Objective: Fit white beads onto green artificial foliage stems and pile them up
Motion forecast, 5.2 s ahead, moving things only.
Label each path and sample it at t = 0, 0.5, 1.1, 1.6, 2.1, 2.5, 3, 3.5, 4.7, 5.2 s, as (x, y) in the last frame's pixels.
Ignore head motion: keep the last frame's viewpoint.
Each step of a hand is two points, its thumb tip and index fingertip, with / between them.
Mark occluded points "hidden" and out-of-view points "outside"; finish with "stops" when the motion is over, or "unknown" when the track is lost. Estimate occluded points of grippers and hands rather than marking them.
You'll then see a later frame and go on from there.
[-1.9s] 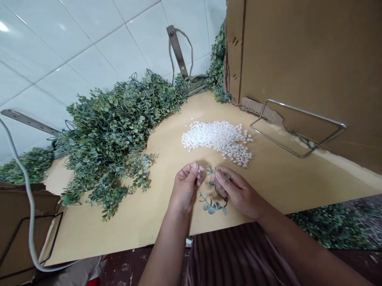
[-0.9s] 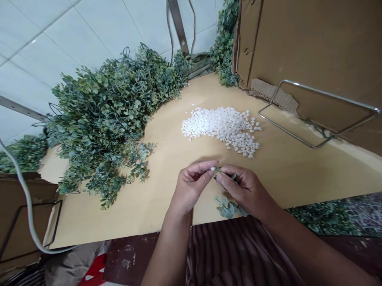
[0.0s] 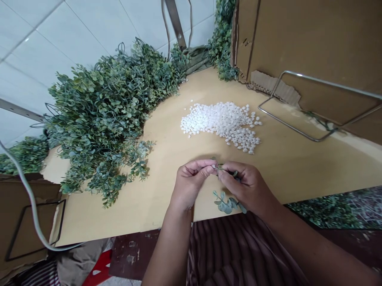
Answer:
green artificial foliage sprig: (229, 193) (228, 194) (228, 195) (228, 191) (235, 197) (238, 195) (236, 180) (233, 175) (234, 182) (235, 184)
small white bead: (214, 167) (214, 166) (216, 167) (216, 163) (231, 167) hidden hidden hidden hidden hidden
left hand: (218, 168)/(215, 164) (219, 167)/(214, 163) (221, 169)/(214, 166) (207, 173)/(205, 166) (215, 199)/(218, 199) (226, 186)/(227, 186) (195, 141)/(198, 137) (191, 140)/(192, 141) (218, 178)/(215, 172) (218, 180)/(213, 176)
right hand: (220, 173)/(233, 186) (220, 172)/(231, 185) (219, 172)/(227, 184) (219, 169)/(223, 180) (237, 191)/(237, 164) (224, 192)/(219, 190) (226, 174)/(227, 186) (221, 170)/(227, 183) (221, 176)/(225, 187) (222, 179)/(226, 191)

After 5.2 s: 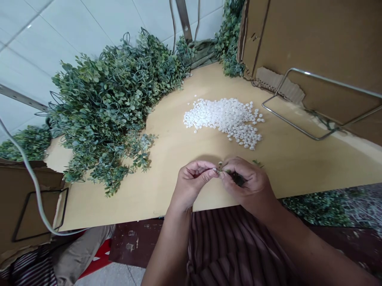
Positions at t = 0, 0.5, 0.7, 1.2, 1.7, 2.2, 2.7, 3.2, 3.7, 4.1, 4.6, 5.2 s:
green artificial foliage sprig: (235, 176) (236, 177) (236, 176) (236, 177) (236, 179) (235, 178) (235, 178) (256, 178) (249, 174) (243, 174) (242, 173) (242, 177)
small white bead: (215, 169) (217, 172) (218, 173) (217, 174) (218, 174) hidden hidden hidden (226, 174) (225, 173) hidden hidden
left hand: (219, 172)/(214, 169) (220, 173)/(214, 169) (220, 174)/(215, 170) (219, 174)/(215, 169) (223, 174)/(217, 172) (223, 177)/(216, 172) (225, 173)/(218, 171) (222, 174)/(222, 175) (221, 156)/(226, 157) (228, 140)/(233, 141) (236, 158)/(230, 154) (213, 148)/(214, 147)
right hand: (223, 172)/(226, 183) (224, 173)/(225, 184) (224, 173)/(226, 183) (225, 174)/(226, 185) (222, 177)/(223, 186) (223, 175)/(222, 186) (224, 174)/(221, 181) (292, 190)/(293, 194) (262, 163)/(264, 167) (258, 162)/(254, 163) (245, 161)/(241, 161) (247, 160)/(241, 166)

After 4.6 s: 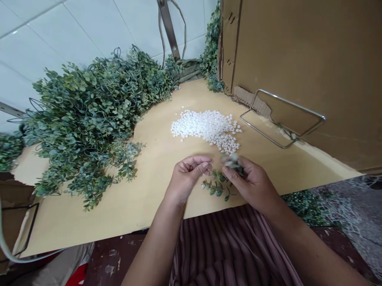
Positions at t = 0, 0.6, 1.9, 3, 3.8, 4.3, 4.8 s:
green artificial foliage sprig: (222, 180) (220, 183) (214, 193) (210, 195) hidden hidden hidden
green artificial foliage sprig: (131, 150) (131, 150) (131, 150) (131, 150) (131, 150) (126, 153) (160, 161)
left hand: (215, 165)/(210, 162) (197, 157)/(198, 155) (210, 168)/(207, 165) (210, 173)/(208, 169) (186, 170)/(188, 167) (127, 166)/(125, 162) (153, 171)/(156, 160)
right hand: (224, 168)/(221, 168) (223, 167)/(221, 173) (213, 173)/(216, 184) (212, 177)/(215, 185) unknown

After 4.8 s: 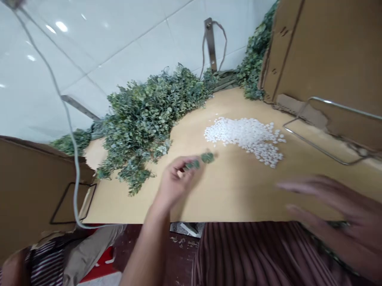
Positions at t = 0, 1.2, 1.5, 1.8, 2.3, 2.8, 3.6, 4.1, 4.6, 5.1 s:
green artificial foliage sprig: (200, 161) (239, 179) (241, 179) (240, 187) (249, 187) (254, 188) (254, 195) (253, 195) (255, 195) (251, 183)
small white bead: hidden hidden (226, 157) (230, 165) (237, 164) (235, 166) (236, 167) (239, 171) (241, 167) (244, 162)
left hand: (194, 169)/(198, 160) (214, 145)/(217, 147) (230, 157)/(227, 156) (233, 163)/(230, 163) (242, 164)/(239, 163) (240, 167)/(235, 165) (241, 168)/(236, 165) (245, 172)/(239, 168) (247, 173)/(241, 170) (235, 192)/(238, 187)
right hand: (284, 208)/(273, 191) (242, 165)/(242, 174) (245, 168)/(246, 175) (242, 170)/(242, 175) (240, 169)/(238, 173) (242, 170)/(241, 174) (240, 172)/(242, 179) (240, 175)/(241, 180) (240, 174)/(241, 179) (243, 167)/(247, 171)

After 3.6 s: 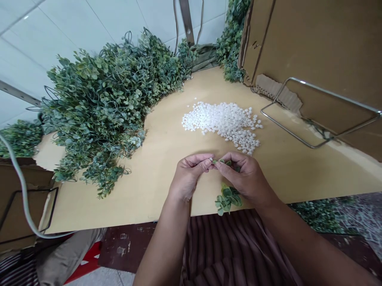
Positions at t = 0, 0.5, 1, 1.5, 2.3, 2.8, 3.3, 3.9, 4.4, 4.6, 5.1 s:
green artificial foliage sprig: (229, 189) (227, 188) (230, 188) (226, 176) (228, 190) (228, 188) (232, 187) (243, 184) (239, 174) (237, 174) (229, 177)
small white bead: (211, 160) (214, 164) (217, 158) (220, 153) (230, 174) (234, 175) (239, 173) (271, 166) (254, 168) (250, 168) (240, 170)
small white bead: hidden hidden hidden hidden hidden hidden hidden hidden hidden (206, 138) (216, 160)
left hand: (216, 161)/(212, 157) (220, 164)/(215, 160) (223, 165)/(217, 162) (209, 187)/(212, 182) (219, 179)/(211, 169) (218, 173)/(209, 170) (221, 172)/(212, 168) (210, 175)/(207, 172) (199, 134)/(205, 135) (209, 138)/(209, 138) (223, 162)/(218, 159)
right hand: (216, 164)/(218, 171) (216, 167)/(217, 172) (216, 166)/(218, 170) (219, 159)/(223, 163) (219, 184)/(218, 182) (219, 182)/(216, 179) (221, 179)/(219, 177) (246, 161)/(244, 170) (233, 166)/(228, 171) (231, 165)/(229, 173) (223, 169)/(226, 181)

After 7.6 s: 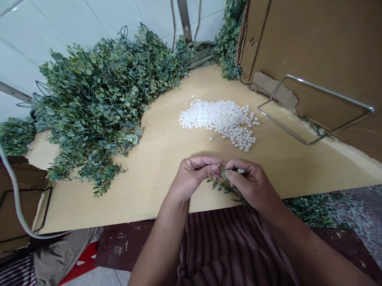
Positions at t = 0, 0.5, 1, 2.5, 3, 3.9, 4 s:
green artificial foliage sprig: (226, 182) (226, 182) (225, 182) (231, 198) (224, 193) (225, 196) (225, 196)
small white bead: (241, 171) (241, 170) (239, 172) (257, 235) (227, 236) (235, 237) (237, 238)
small white bead: (211, 138) (211, 138) (211, 138) (215, 139) (211, 143) (216, 158) (217, 159)
left hand: (223, 168)/(221, 164) (224, 169)/(220, 164) (229, 169)/(222, 167) (217, 142)/(219, 139) (216, 143)/(212, 143) (222, 159)/(215, 154) (223, 160)/(215, 156)
right hand: (224, 172)/(230, 184) (225, 172)/(227, 183) (224, 172)/(226, 183) (227, 167)/(225, 170) (226, 162)/(229, 173) (223, 163)/(222, 173) (222, 164)/(223, 174)

